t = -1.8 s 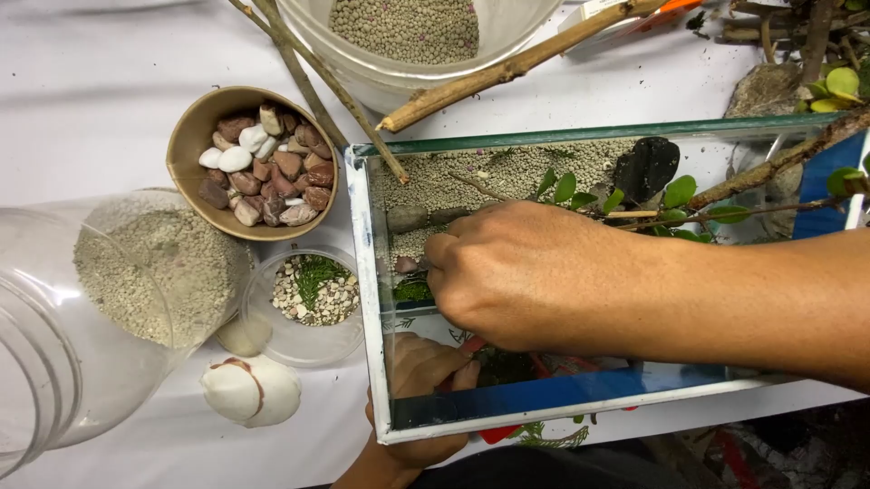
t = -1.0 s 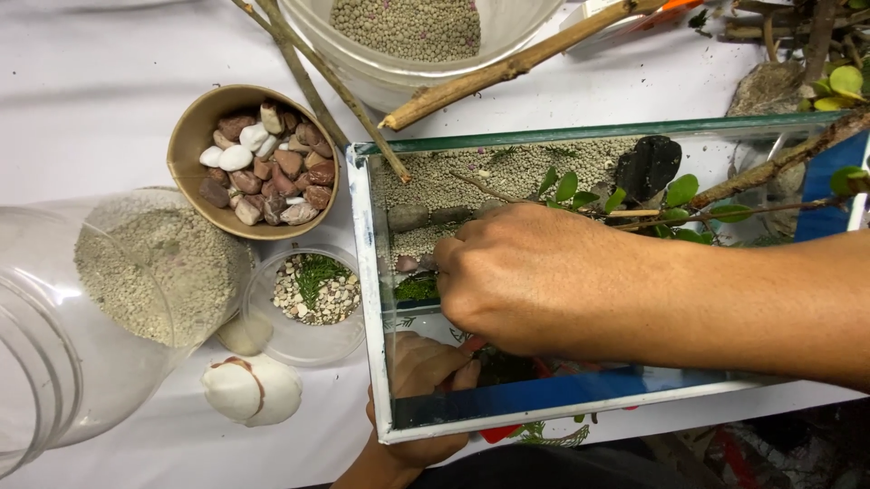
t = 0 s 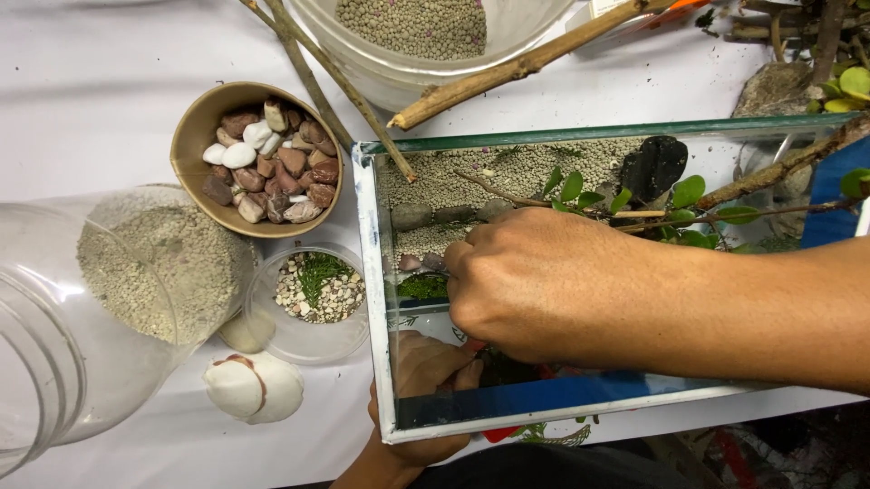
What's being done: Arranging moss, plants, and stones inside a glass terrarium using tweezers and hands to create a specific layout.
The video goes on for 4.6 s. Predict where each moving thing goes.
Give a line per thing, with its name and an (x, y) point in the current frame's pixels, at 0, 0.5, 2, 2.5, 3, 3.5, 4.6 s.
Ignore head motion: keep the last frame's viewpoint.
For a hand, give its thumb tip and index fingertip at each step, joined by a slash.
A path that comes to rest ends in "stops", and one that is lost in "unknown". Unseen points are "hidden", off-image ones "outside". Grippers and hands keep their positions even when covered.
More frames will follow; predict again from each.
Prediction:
metal tweezers: hidden hidden outside (619, 455) (596, 460) (603, 456) (598, 277)
clump of green moss: hidden hidden hidden hidden hidden (550, 461) (555, 292)
left hand: (473, 364)/(482, 356) (469, 360)/(477, 346) (471, 367)/(444, 406) (474, 366)/(465, 364) (475, 367)/(466, 365) (475, 369)/(468, 369) (481, 360)/(458, 398)
right hand: (486, 311)/(507, 304) (486, 303)/(502, 294) outside (594, 464)/(609, 451) (564, 456)/(574, 443) (611, 469)/(640, 464) (620, 297)/(624, 300)

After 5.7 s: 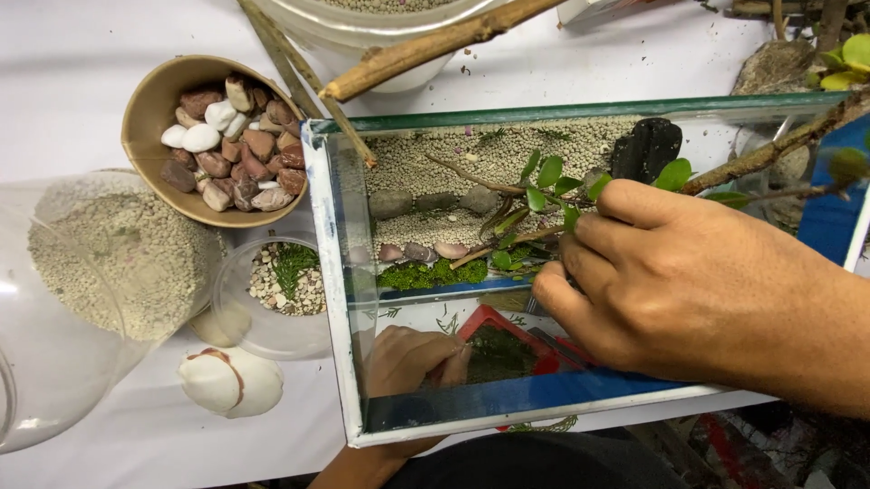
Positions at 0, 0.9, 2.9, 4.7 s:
branch with round green leaves: (710, 179) (710, 179) (645, 173) (93, 316)
clump of green moss: hidden hidden (758, 441) (755, 380)
left hand: (462, 347)/(442, 383) (463, 350)/(463, 369) outside outside
right hand: (567, 264)/(605, 282) (563, 273)/(603, 290) outside outside

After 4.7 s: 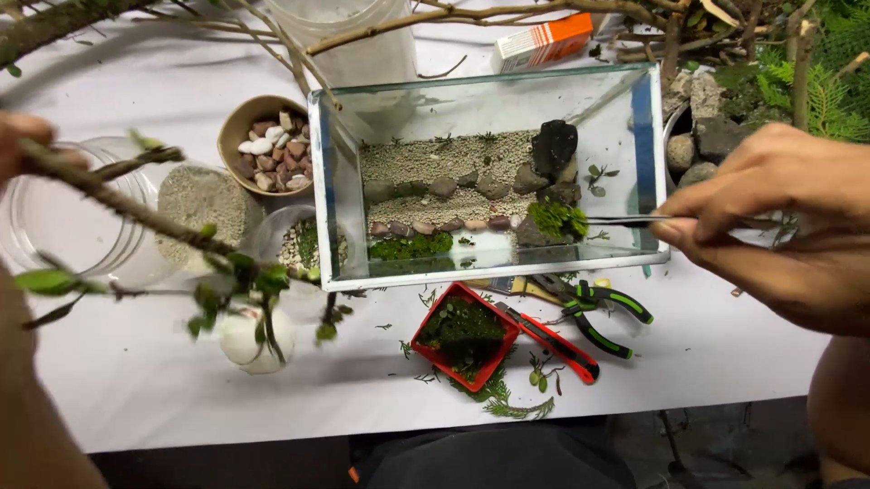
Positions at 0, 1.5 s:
branch with round green leaves: (183, 235) (258, 262)
left hand: outside/(39, 131) (221, 203)/(195, 186)
right hand: (653, 222)/(696, 257) (503, 247)/(508, 227)

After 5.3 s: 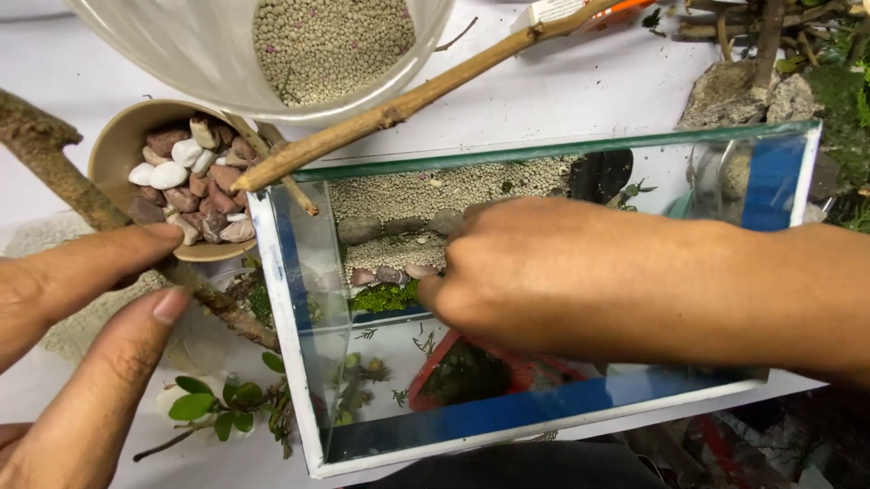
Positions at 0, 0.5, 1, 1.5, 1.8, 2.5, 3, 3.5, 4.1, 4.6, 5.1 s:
metal tweezers: hidden hidden hidden hidden outside (520, 455) (510, 444) (513, 432) (513, 428) (517, 433) (521, 441)
red square pot of moss: (465, 380) (465, 380) (465, 380) (465, 380) (465, 380) (476, 390) (481, 400) (481, 413) stops
right hand: (499, 351)/(508, 328) (502, 297)/(504, 302) (486, 296)/(498, 302) (713, 440)/(714, 435) outside (520, 462)/(535, 473) (507, 453)/(518, 455) (500, 439)/(515, 430) (494, 426)/(501, 421) (497, 429)/(505, 420) (502, 437)/(503, 431)

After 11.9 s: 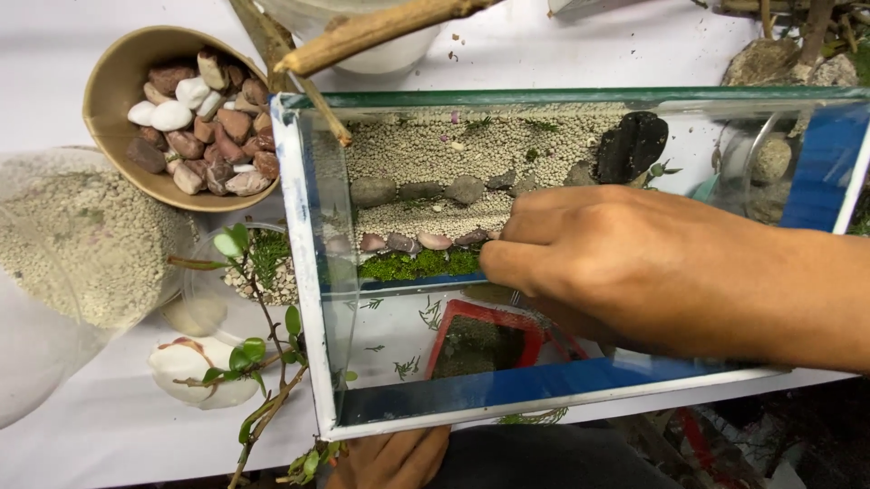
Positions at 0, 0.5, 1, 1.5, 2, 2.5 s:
right hand: (559, 285)/(565, 301) (560, 301)/(560, 316) (545, 272)/(569, 290) (539, 278)/(559, 287) (542, 284)/(561, 282) (557, 274)/(574, 276)

